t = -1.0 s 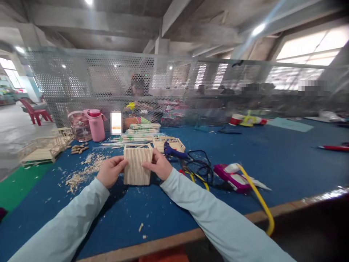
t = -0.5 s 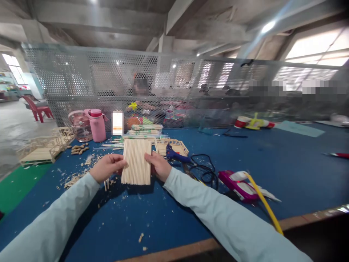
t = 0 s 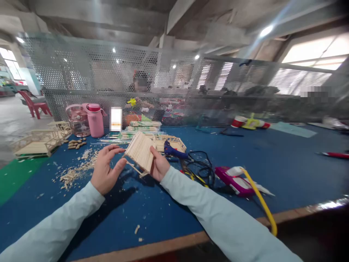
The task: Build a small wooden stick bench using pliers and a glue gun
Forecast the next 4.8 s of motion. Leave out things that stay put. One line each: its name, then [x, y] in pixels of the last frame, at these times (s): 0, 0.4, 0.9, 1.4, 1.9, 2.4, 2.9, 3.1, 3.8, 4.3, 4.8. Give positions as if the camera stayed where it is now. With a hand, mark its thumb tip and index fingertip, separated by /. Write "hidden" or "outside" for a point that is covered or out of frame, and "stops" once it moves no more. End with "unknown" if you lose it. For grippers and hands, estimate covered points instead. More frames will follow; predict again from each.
wooden stick bench: [140, 154] [123, 148] [104, 135] [114, 147] [119, 155] [129, 171] [133, 158] [135, 157] [140, 143] [132, 145] [136, 144]
dark-handled metal pliers: hidden [157, 164] [157, 164] [156, 163] [174, 165] [195, 167] stops
left hand: [125, 155]/[124, 152] [116, 150]/[119, 151] [95, 140]/[102, 136] [103, 148]/[112, 142] [106, 154]/[116, 151] [121, 160]/[125, 155] [111, 147]/[124, 152] [120, 148]/[126, 154] [98, 138]/[100, 147] [141, 169]/[140, 171] [120, 146]/[118, 152]
right hand: [148, 147]/[137, 148] [128, 173]/[131, 180] [158, 147]/[163, 158] [159, 172]/[160, 171] [169, 164]/[168, 162] [142, 158]/[145, 155] [146, 154]/[152, 147] [150, 152]/[155, 145] [152, 148]/[153, 146] [143, 155]/[142, 151] [148, 153]/[147, 150]

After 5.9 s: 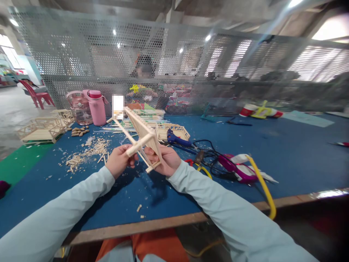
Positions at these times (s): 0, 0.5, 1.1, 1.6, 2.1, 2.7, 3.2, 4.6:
wooden stick bench: [141, 137] [173, 134] [184, 138] [173, 149] [152, 169] [144, 180] stops
left hand: [139, 145]/[137, 152] [115, 134]/[116, 140] [102, 139]/[99, 124] [147, 150]/[149, 153] [136, 154]/[133, 160] [125, 153]/[125, 154] [105, 106]/[112, 114] [143, 148]/[136, 139]
right hand: [150, 148]/[149, 146] [153, 142]/[153, 139] [154, 142]/[147, 138] [145, 150]/[144, 155] unknown

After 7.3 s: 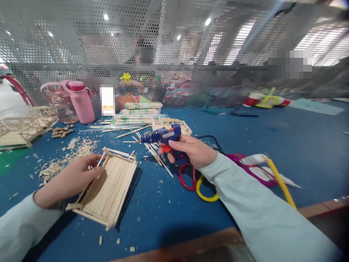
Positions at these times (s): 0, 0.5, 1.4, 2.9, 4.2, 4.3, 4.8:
wooden stick bench: [107, 188] [112, 191] [112, 191] [101, 182] [81, 183] [81, 183] [77, 186]
blue hot glue gun: [165, 137] [167, 131] [160, 142] [154, 147] [153, 166] [154, 166] [159, 161]
left hand: [107, 166]/[108, 160] [151, 152]/[146, 148] [82, 210]/[79, 200] [89, 192]/[86, 194] [81, 202]/[75, 199] [80, 201]/[74, 199] [71, 200]/[68, 199]
right hand: [165, 144]/[162, 148] [168, 137]/[158, 141] [149, 157]/[148, 148] [145, 160]/[144, 157] [153, 177]/[156, 174] [154, 177]/[156, 173] [156, 173]/[155, 168]

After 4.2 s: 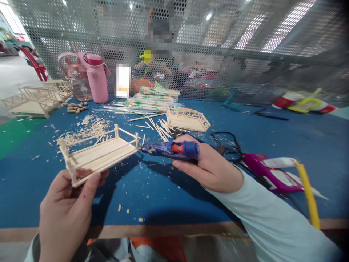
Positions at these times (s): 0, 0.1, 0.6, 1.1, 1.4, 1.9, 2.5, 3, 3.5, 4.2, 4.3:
wooden stick bench: [101, 154] [101, 154] [98, 156] [94, 159] [90, 159] [91, 159] hidden hidden hidden [91, 146] [91, 144]
blue hot glue gun: [173, 150] [174, 150] [182, 146] [186, 142] [190, 141] [191, 141] [196, 155] [182, 162] [179, 159] [182, 115] [183, 115]
left hand: [99, 172]/[92, 169] [98, 171]/[92, 169] [90, 169]/[86, 168] [85, 177]/[78, 177] [81, 178]/[74, 182] [82, 179]/[75, 183] unknown
right hand: [173, 160]/[175, 158] [174, 161]/[175, 158] [178, 157]/[176, 153] [184, 155]/[184, 159] [193, 153]/[193, 164] [193, 154]/[190, 158] [186, 163]/[182, 147] [178, 167]/[171, 153] [178, 167]/[169, 150] [188, 119]/[186, 115] [188, 121]/[185, 117]

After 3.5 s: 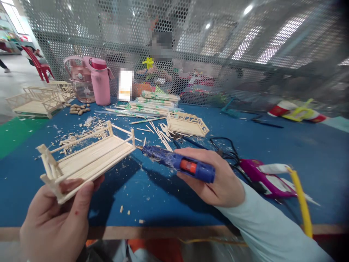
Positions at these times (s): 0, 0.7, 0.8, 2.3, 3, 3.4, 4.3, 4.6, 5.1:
wooden stick bench: hidden [98, 148] [98, 146] [150, 159] [142, 158] [139, 160] [139, 160] [139, 160] [137, 154]
blue hot glue gun: [180, 162] [183, 119] [184, 119] [197, 124] stops
right hand: [179, 170]/[171, 154] [188, 124]/[186, 120] [188, 126]/[185, 122] [177, 130]/[181, 148] [169, 139]/[161, 140] [150, 144]/[155, 126] [160, 132]/[159, 117] [169, 138]/[173, 142] [157, 168]/[148, 164]

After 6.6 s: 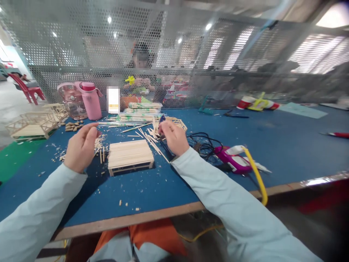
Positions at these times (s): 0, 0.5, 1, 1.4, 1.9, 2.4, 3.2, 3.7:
wooden stick bench: [130, 156] [128, 132] [128, 130] [129, 135] [126, 141] [99, 181] [124, 188] [130, 168]
left hand: [100, 131]/[103, 128] [111, 139]/[105, 128] [110, 140]/[109, 136] [111, 141]/[111, 139] [110, 136]/[113, 139] [113, 141]/[114, 146] [121, 132]/[122, 133] [116, 143]/[115, 144]
right hand: [159, 125]/[155, 129] [149, 139]/[150, 141] [152, 138]/[151, 138] [150, 140]/[149, 141] [164, 127]/[159, 138] [164, 122]/[160, 134] [143, 163]/[142, 169] [143, 169]/[145, 172]

